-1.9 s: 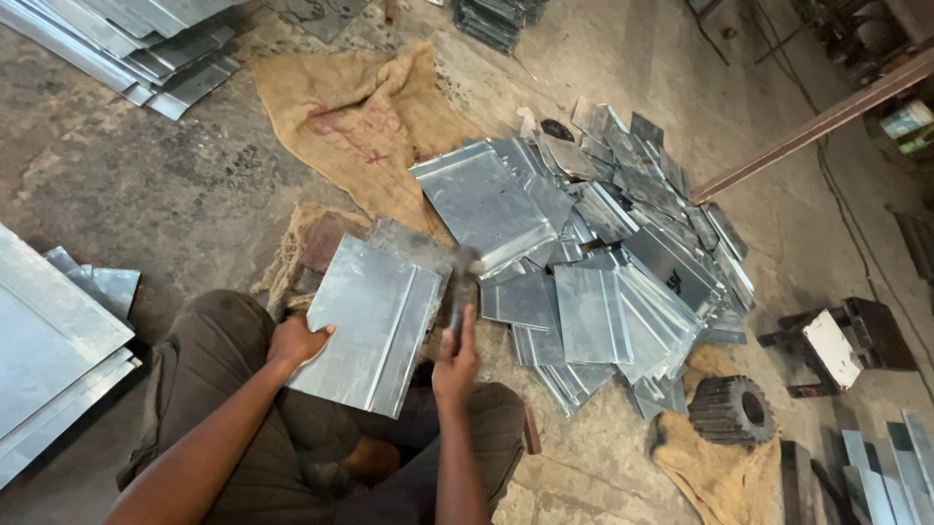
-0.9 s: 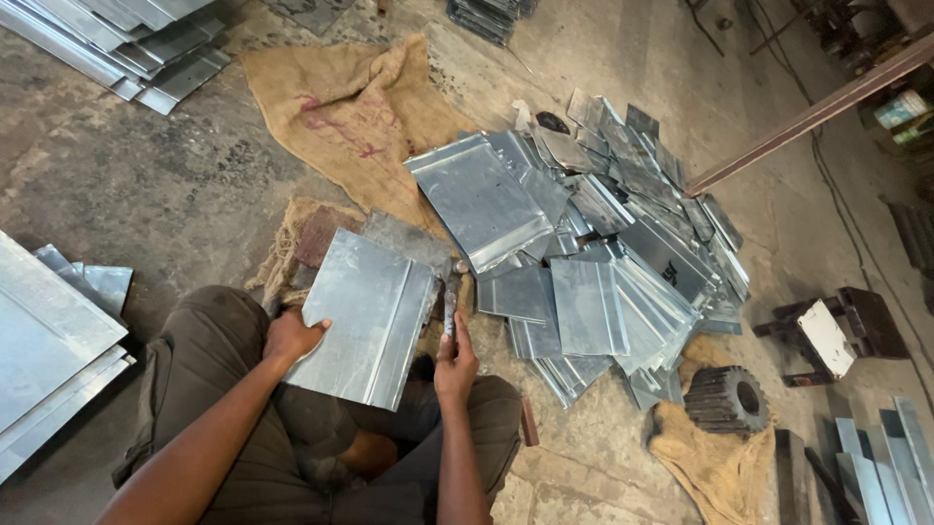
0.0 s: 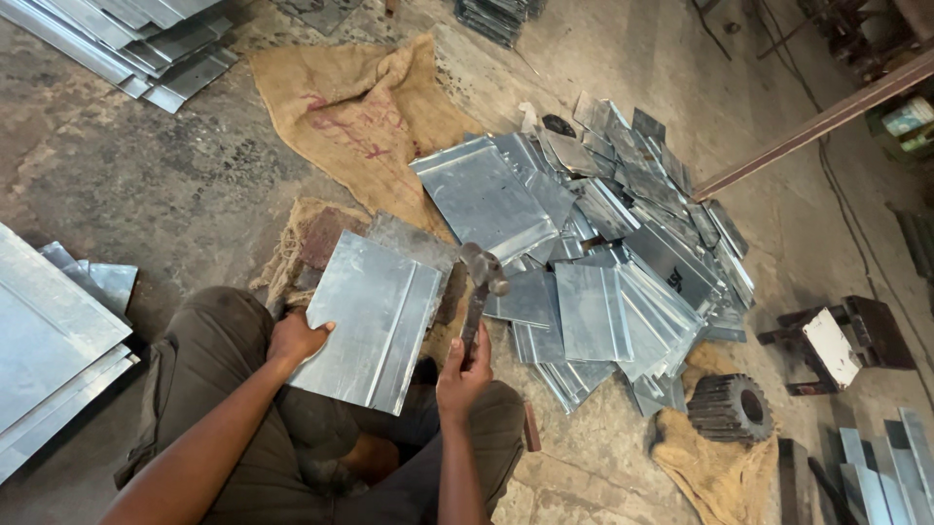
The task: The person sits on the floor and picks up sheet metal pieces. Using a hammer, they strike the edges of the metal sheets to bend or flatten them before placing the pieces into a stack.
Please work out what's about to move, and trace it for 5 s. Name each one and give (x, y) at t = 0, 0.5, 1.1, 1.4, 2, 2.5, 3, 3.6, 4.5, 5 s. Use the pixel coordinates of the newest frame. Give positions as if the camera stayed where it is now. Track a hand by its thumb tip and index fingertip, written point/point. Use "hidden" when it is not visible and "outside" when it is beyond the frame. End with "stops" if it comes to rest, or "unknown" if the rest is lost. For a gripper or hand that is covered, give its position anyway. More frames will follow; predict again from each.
ridged galvanized metal sheet: (366, 322) (367, 320) (364, 309) (364, 306) (367, 289) (368, 285) (366, 280) (365, 286) (368, 278) (367, 272)
hammer: (476, 303) (468, 298) (455, 303) (451, 300) (438, 300) (449, 306) (441, 305) (425, 317) (432, 303) (429, 315)
left hand: (332, 324)/(307, 319) (333, 325)/(306, 328) (333, 315)/(309, 313) (332, 313)/(307, 313) (335, 296)/(309, 297) (337, 291)/(305, 290) (335, 290)/(306, 280) (336, 301)/(322, 289) (337, 321)/(315, 306) (337, 314)/(315, 306)
right hand: (458, 339)/(477, 320) (455, 338)/(474, 318) (447, 336)/(464, 316) (444, 338)/(459, 316) (432, 333)/(449, 309) (440, 340)/(456, 318) (435, 340)/(452, 320) (423, 349)/(437, 333) (428, 339)/(441, 316) (427, 335)/(442, 319)

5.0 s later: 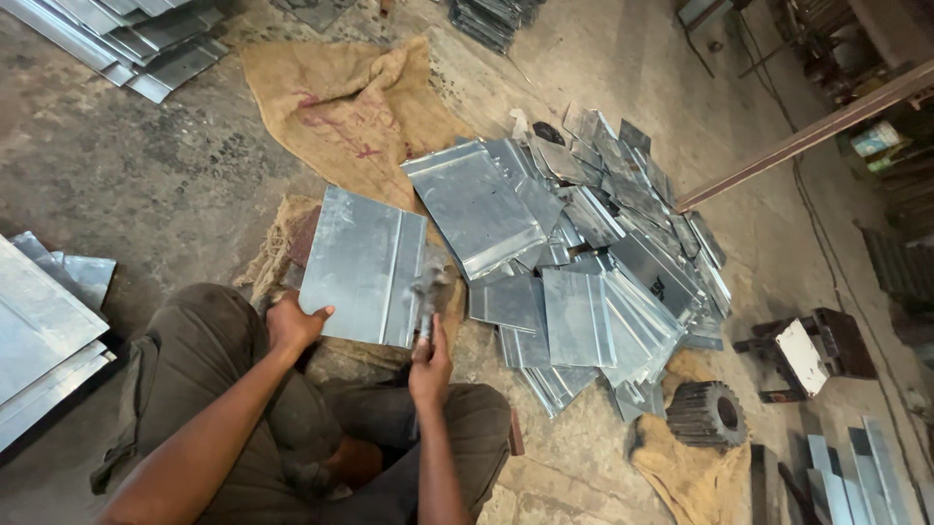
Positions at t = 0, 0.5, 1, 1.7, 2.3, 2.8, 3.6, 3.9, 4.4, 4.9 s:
ridged galvanized metal sheet: (362, 267) (364, 258) (366, 247) (367, 239) stops
left hand: (331, 308)/(308, 299) (334, 297)/(307, 287) (338, 284)/(314, 268) (340, 277)/(312, 263) (337, 271)/(301, 236) (340, 272)/(309, 257) stops
right hand: (424, 332)/(439, 316) (427, 335)/(440, 312) (433, 335)/(447, 313) (428, 335)/(439, 312) (431, 347)/(443, 326) (435, 349)/(447, 326) (418, 348)/(430, 322) (416, 347)/(428, 321) (418, 349)/(432, 323) (432, 347)/(447, 321)

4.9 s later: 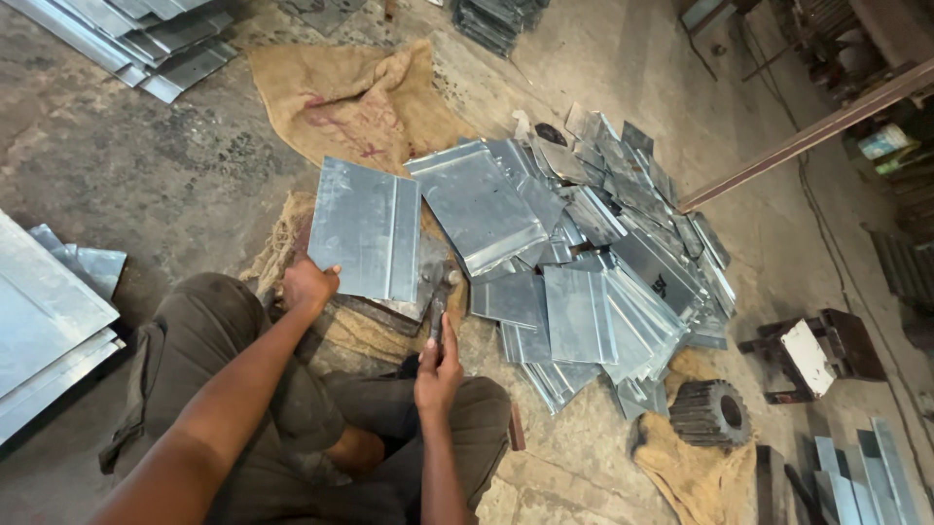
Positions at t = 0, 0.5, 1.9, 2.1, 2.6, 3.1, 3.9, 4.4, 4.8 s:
ridged galvanized metal sheet: (365, 230) (366, 228) (362, 247) (361, 249) (362, 253) (364, 252) (362, 238) (360, 244) (364, 275)
left hand: (337, 269)/(303, 259) (339, 268)/(304, 257) (337, 291)/(308, 278) (328, 281)/(310, 284) (333, 290)/(315, 262) (336, 288)/(312, 276) (338, 276)/(308, 264) (335, 280)/(309, 261) (337, 315)/(315, 310)

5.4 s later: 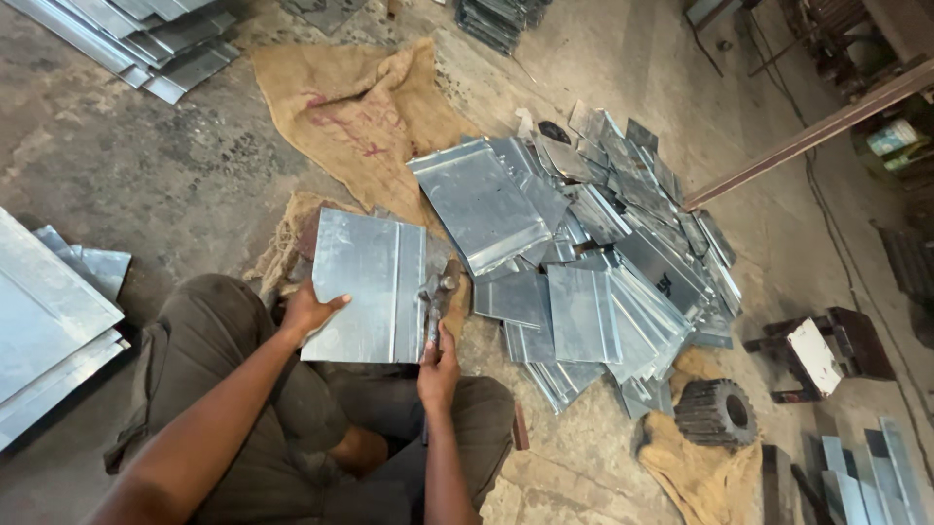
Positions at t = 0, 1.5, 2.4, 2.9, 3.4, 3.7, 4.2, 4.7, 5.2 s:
ridged galvanized metal sheet: (366, 287) (370, 280) (370, 336) (374, 349) (370, 336) stops
hammer: (433, 316) (432, 323) (650, 317) (471, 309) (618, 384) (460, 299) (627, 394) (607, 301) (431, 309)
left hand: (349, 295)/(327, 273) (350, 290)/(324, 278) (347, 342)/(322, 322) (354, 346)/(312, 305) (346, 340)/(320, 326) (350, 338)/(316, 304) (347, 337)/(323, 328) (346, 334)/(322, 319) (350, 338)/(330, 327)
right hand: (430, 343)/(441, 322) (428, 350)/(440, 328) (565, 326)/(605, 288) (462, 326)/(457, 336) (575, 360)/(574, 331) (459, 332)/(447, 347) (592, 384)/(565, 332) (579, 323)/(573, 304) (430, 329)/(429, 342)

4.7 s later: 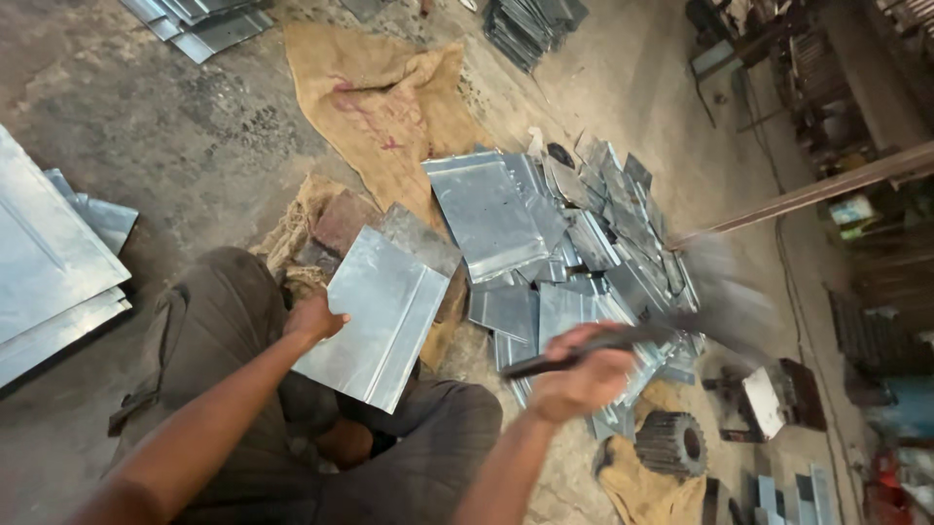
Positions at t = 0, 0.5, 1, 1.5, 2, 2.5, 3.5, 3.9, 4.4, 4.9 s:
ridged galvanized metal sheet: (374, 319) (372, 322) (377, 316) (376, 310) (370, 317) (371, 320) (374, 313) (371, 314) (376, 295) (397, 255)
hammer: (642, 332) (440, 306) (600, 373) (614, 324) (449, 291) (468, 279) (494, 277) (459, 293) (469, 313) (470, 301)
left hand: (348, 317)/(325, 299) (351, 322)/(331, 308) (351, 314)/(326, 296) (349, 309)/(328, 290) (345, 314)/(319, 289) (345, 319)/(319, 298) (347, 311)/(323, 292) (344, 311)/(322, 294) (352, 288)/(327, 272) (397, 282)/(403, 253)
right hand: (614, 349)/(606, 329) (437, 325)/(433, 338) (558, 357)/(555, 330) (577, 335)/(565, 323) (441, 314)/(441, 316) (454, 305)/(452, 311) (467, 316)/(490, 295) (445, 331)/(460, 311) (451, 346)/(470, 331) (457, 338)/(472, 326)

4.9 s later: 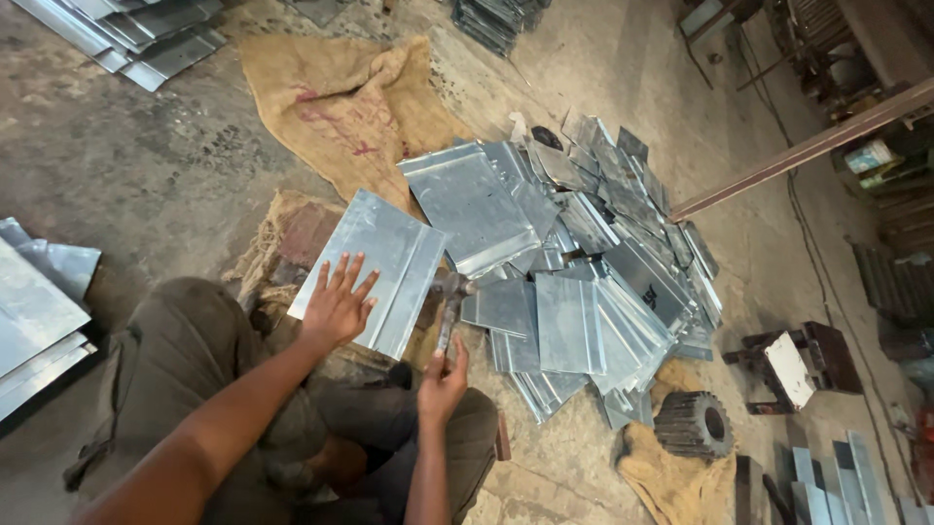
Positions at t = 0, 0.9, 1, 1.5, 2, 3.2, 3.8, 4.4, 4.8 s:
ridged galvanized metal sheet: (369, 273) (382, 234) (383, 231) (387, 236) (388, 237) (381, 228) (380, 229) (372, 228) (372, 230)
hammer: (450, 312) (437, 309) (490, 314) (609, 391) (603, 326) (412, 316) (501, 355) (643, 382) (466, 289)
left hand: (373, 300)/(376, 270) (383, 265)/(382, 236) (381, 263)/(382, 235) (379, 265)/(331, 255) (376, 262)/(329, 251) (358, 244)/(329, 251) (356, 240)/(327, 247) (351, 240)/(319, 247) (349, 242)/(319, 251)
right hand: (440, 352)/(455, 337) (432, 338)/(421, 354) (474, 340)/(453, 347) (564, 381)/(544, 349) (556, 344)/(538, 340) (412, 347)/(414, 366) (463, 356)/(455, 352) (642, 393)/(632, 362) (454, 339)/(443, 348)

